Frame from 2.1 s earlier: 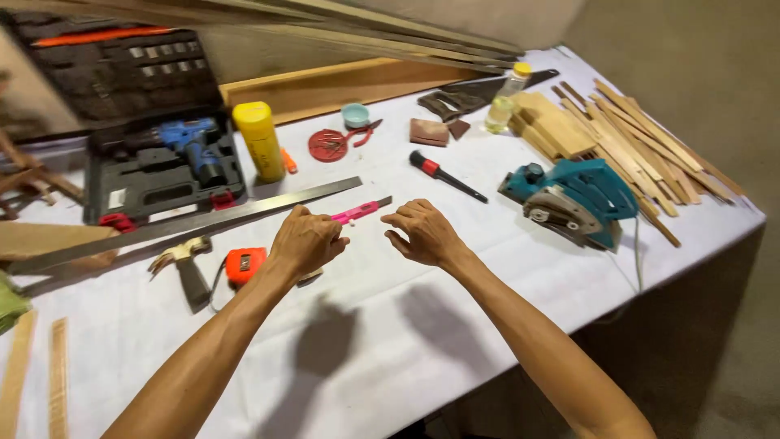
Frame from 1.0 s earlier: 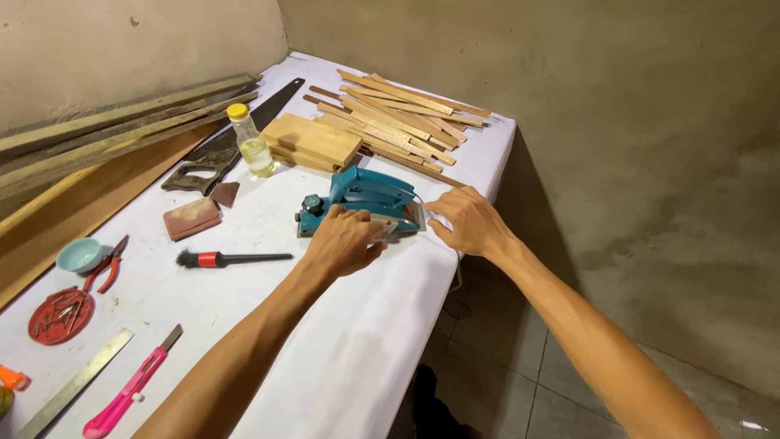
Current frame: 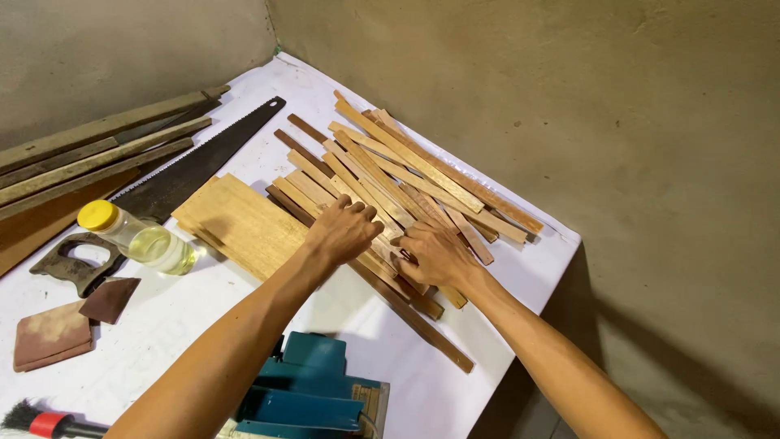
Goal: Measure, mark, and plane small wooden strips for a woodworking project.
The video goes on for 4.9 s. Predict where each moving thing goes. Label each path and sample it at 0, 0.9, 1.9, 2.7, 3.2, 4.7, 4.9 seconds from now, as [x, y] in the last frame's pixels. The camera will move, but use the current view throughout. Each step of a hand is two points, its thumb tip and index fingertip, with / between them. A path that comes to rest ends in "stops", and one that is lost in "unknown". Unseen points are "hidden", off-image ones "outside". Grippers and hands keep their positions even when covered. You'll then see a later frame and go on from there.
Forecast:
short light wooden strip: hidden [394, 212] [285, 253] [235, 370] outside outside outside
left hand: [371, 231]/[373, 230] [375, 200]/[365, 201] [237, 333]/[211, 351] outside outside outside outside
right hand: [403, 262]/[398, 244] [412, 224]/[424, 220] [290, 278]/[296, 266] [162, 392]/[179, 380] outside outside outside

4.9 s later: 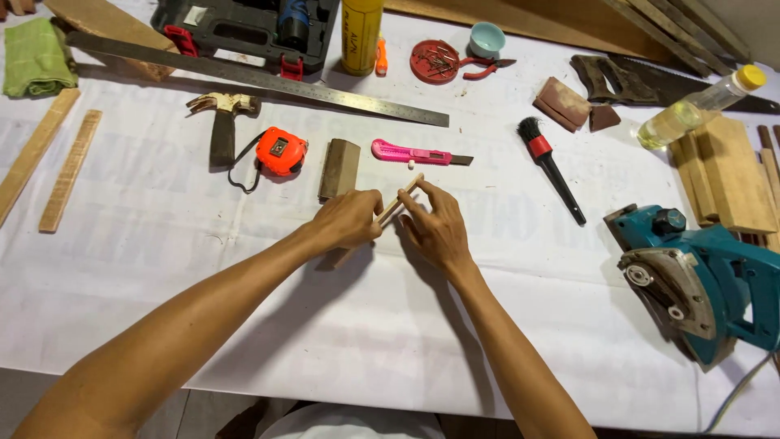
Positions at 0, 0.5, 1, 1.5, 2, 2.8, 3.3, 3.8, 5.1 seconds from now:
short light wooden strip: [381, 218] [430, 197] [425, 201] [428, 199] [433, 199] [426, 203] stops
orange tape measure: [282, 151] [282, 151] [282, 151] [282, 151] [282, 151] [282, 151] [283, 159] [296, 158] [370, 186]
left hand: [375, 227]/[375, 217] [410, 200]/[411, 199] [392, 194]/[391, 199] [391, 193]/[391, 197] [398, 201]/[395, 204] [300, 192]/[284, 191] [269, 181]/[267, 115] [276, 172]/[282, 124] [393, 183]/[382, 184]
right hand: [403, 219]/[400, 191] [453, 222]/[450, 203] [462, 209]/[464, 201] [467, 208]/[474, 209] [481, 230]/[474, 207] [351, 185]/[347, 166] [290, 157]/[290, 130] [291, 146]/[296, 129] [468, 193]/[475, 198]

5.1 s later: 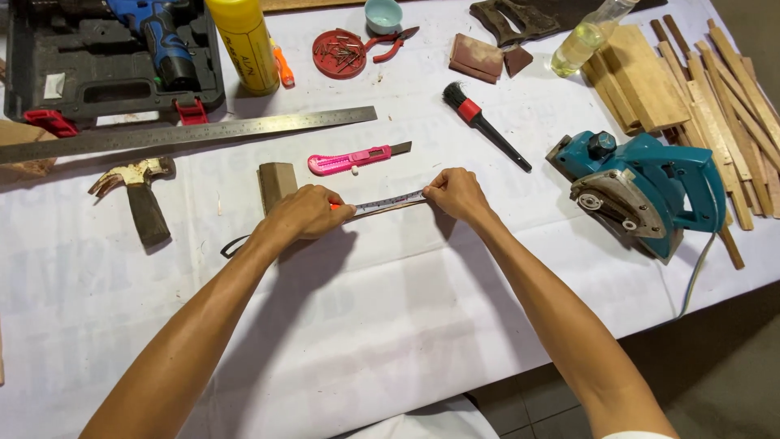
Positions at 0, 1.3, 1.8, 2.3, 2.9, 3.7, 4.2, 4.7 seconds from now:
orange tape measure: [327, 211] [336, 217] [335, 214] [337, 213] [341, 217] [339, 222] [341, 215] [346, 214]
left hand: [351, 212]/[339, 212] [361, 215]/[335, 226] [364, 209]/[341, 224] [361, 230]/[352, 214] [356, 231]/[352, 220] [358, 234]/[354, 211] [356, 228]/[355, 218] [357, 227]/[356, 216]
right hand: [426, 191]/[434, 192] [423, 198]/[433, 199] [422, 197]/[432, 199] [422, 198]/[431, 199] [425, 196]/[431, 195] [435, 206]/[431, 196] stops

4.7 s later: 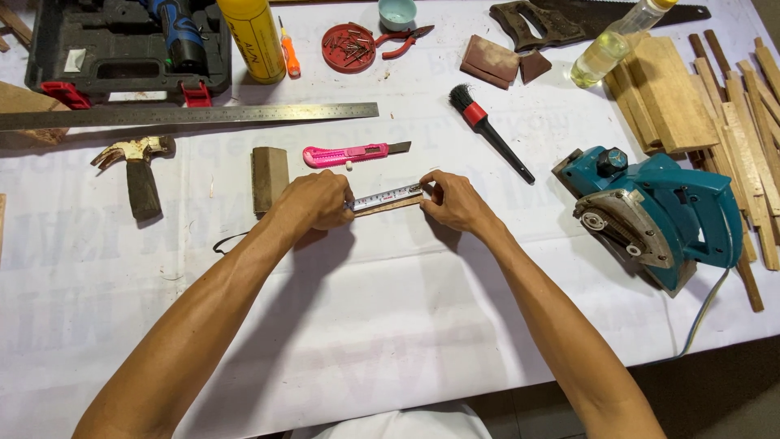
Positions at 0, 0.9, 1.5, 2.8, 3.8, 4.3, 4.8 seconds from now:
orange tape measure: [334, 205] [331, 205] [333, 206] [328, 209] [222, 217] [164, 209] [200, 207]
small white chalk piece: [349, 165] [381, 188] [401, 203] [401, 221] stops
left hand: [343, 219]/[343, 208] [349, 214]/[333, 210] [351, 218]/[339, 211] [341, 219]/[344, 209] [239, 214]/[232, 192] [170, 214]/[166, 170] [196, 191]/[187, 146]
right hand: [424, 203]/[425, 189] [350, 166]/[354, 157] [404, 206]/[405, 201] [413, 195]/[411, 182] [332, 167]/[335, 167] [274, 155]/[274, 153] [226, 207]/[213, 191]

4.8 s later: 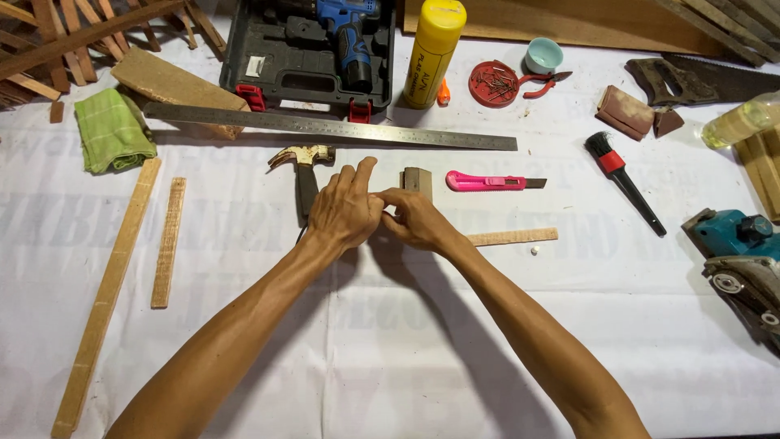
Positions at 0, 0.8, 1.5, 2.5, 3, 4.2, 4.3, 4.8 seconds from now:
long steel ruler: [331, 128] [316, 134] [322, 135] [518, 222] [515, 299] [508, 285] stops
small white chalk piece: [534, 250] [534, 250] [534, 250] [534, 250] [534, 250] [534, 250] [534, 250] [532, 230]
left hand: [370, 201]/[370, 159] [345, 143]/[336, 124] [342, 145]/[334, 127] [573, 225]/[550, 206] [554, 262]/[543, 262] [532, 236]/[517, 223] stops
right hand: [384, 218]/[372, 202] [386, 160]/[380, 125] [397, 144]/[387, 124] [581, 212]/[576, 201] [584, 248]/[581, 240] [562, 244]/[559, 231] [556, 254]/[555, 242] [545, 229]/[543, 222]

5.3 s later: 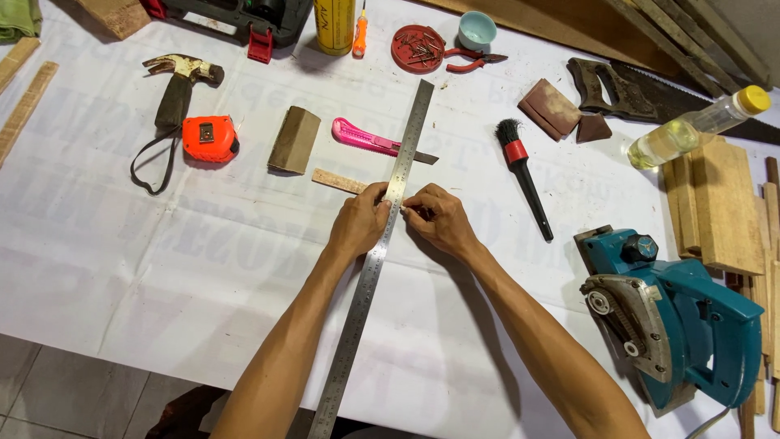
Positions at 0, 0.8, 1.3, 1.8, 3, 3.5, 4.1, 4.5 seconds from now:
long steel ruler: [375, 254] [374, 255] [374, 257] [383, 227] [196, 118] [132, 28] outside [131, 12]
small white chalk piece: [403, 209] [409, 191] [409, 213] [411, 219] stops
left hand: [389, 201]/[387, 189] [389, 203]/[386, 188] [389, 203]/[387, 190] [403, 206]/[397, 189] [224, 140]/[214, 110] [162, 60]/[149, 27] [160, 25]/outside [174, 42]/[169, 27]
right hand: [407, 212]/[406, 205] [410, 194]/[413, 188] [411, 216]/[411, 210] [444, 197]/[444, 168] [295, 152]/[294, 125] [241, 83]/[236, 50] [234, 47]/[241, 33] [249, 60]/[245, 48]

